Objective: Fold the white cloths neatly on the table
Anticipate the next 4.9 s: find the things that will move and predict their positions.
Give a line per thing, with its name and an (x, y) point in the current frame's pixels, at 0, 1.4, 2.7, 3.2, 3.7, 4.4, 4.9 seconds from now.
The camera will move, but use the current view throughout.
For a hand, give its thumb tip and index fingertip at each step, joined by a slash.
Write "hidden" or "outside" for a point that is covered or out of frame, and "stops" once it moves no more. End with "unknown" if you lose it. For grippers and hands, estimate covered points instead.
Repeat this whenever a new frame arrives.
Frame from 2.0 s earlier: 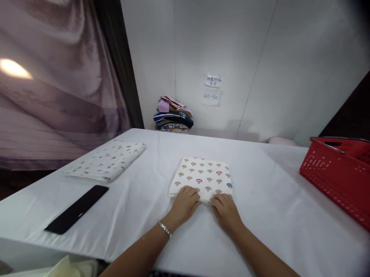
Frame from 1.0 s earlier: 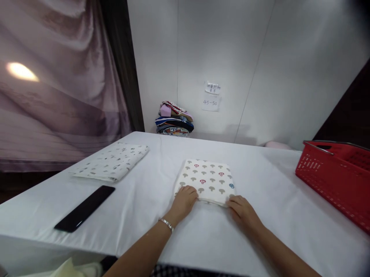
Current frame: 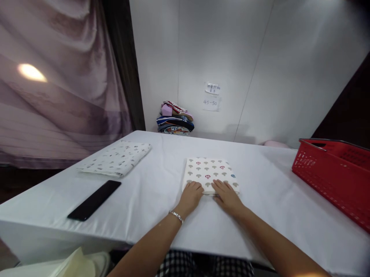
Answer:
left hand: (202, 193)/(202, 194) (191, 183)/(187, 178) (192, 175)/(189, 172) (192, 174)/(193, 169) (192, 173)/(195, 172) (189, 171)/(187, 164) (200, 182)/(202, 178)
right hand: (216, 193)/(211, 182) (230, 178)/(234, 172) (186, 166)/(187, 161) (208, 161)/(208, 158) (223, 161)/(225, 160) unknown

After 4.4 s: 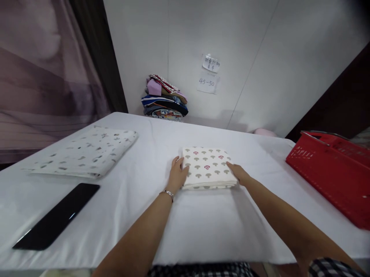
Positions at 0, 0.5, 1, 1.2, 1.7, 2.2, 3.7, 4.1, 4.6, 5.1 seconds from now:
left hand: (188, 168)/(186, 159) (203, 182)/(205, 177) (205, 186)/(206, 181) (204, 186)/(206, 181) (204, 186)/(206, 181) stops

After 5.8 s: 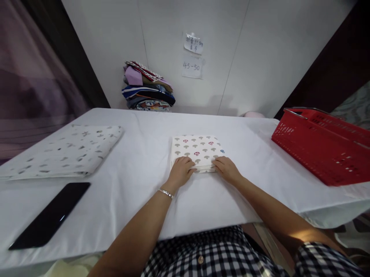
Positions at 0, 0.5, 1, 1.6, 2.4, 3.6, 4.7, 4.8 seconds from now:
left hand: (195, 169)/(195, 167) (196, 170)/(197, 167) (192, 168)/(196, 169) (190, 170)/(194, 170) (194, 171)/(195, 167) (200, 169)/(203, 164) (182, 161)/(180, 154) (182, 161)/(180, 154)
right hand: (216, 166)/(212, 164) (207, 167)/(204, 165) (203, 167)/(202, 168) (204, 168)/(201, 168) (205, 167)/(202, 168) (207, 166)/(205, 157) (213, 149)/(216, 143) (212, 149)/(217, 142)

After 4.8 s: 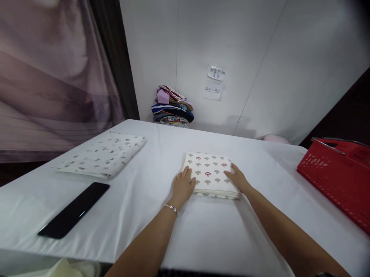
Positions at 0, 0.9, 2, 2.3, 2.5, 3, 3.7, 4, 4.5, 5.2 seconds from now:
white cloth with mushroom print: (210, 173) (212, 170) (211, 171) (212, 171) (215, 172) (217, 173) (220, 171) (219, 170) (222, 170) (219, 172)
left hand: (193, 178)/(192, 170) (197, 181)/(198, 173) (197, 181)/(197, 175) (195, 178)/(190, 169) (200, 184)/(196, 174) (197, 183)/(200, 178) (190, 163)/(192, 157) (188, 161)/(192, 158) (196, 165)/(195, 159) (206, 175)/(205, 167)
right hand: (226, 171)/(231, 164) (194, 163)/(194, 157) (230, 179)/(230, 173) (232, 175)/(238, 168) (237, 172)/(242, 165) (206, 190)/(204, 177) (208, 201)/(204, 187) (208, 200)/(204, 187) (208, 201)/(204, 187) (241, 176)/(238, 173)

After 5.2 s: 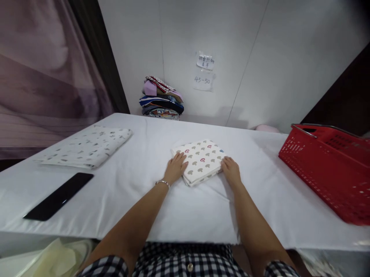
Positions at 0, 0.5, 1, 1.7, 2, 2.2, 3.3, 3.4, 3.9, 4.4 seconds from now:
white cloth with mushroom print: (200, 160) (200, 161) (194, 162) stops
left hand: (186, 163)/(187, 156) (189, 172)/(183, 162) (172, 168)/(169, 161) (175, 174)/(176, 167) (172, 173)/(176, 167) (173, 173)/(175, 167) (180, 173)/(182, 172) stops
right hand: (221, 163)/(219, 160) (226, 160)/(225, 163) (217, 166)/(222, 172) (213, 178)/(212, 173) (215, 178)/(212, 174) (216, 179)/(213, 174) (209, 177)/(207, 175) stops

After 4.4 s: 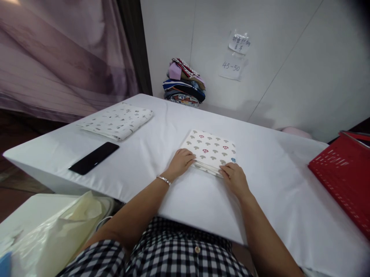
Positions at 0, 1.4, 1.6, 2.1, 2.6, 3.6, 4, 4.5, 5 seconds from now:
left hand: (195, 160)/(197, 160) (195, 161)/(197, 160) (199, 165)/(205, 159) (187, 162)/(197, 159) (200, 159)/(204, 153) (198, 158)/(202, 157) (198, 158)/(202, 159) (194, 157)/(197, 159) (190, 154)/(190, 144)
right hand: (221, 170)/(219, 168) (218, 172)/(215, 171) (218, 172)/(215, 170) (219, 179)/(211, 170) (206, 172)/(202, 160) (226, 154)/(236, 147) (210, 161)/(211, 150) (225, 171)/(227, 162) (232, 160)/(240, 154)

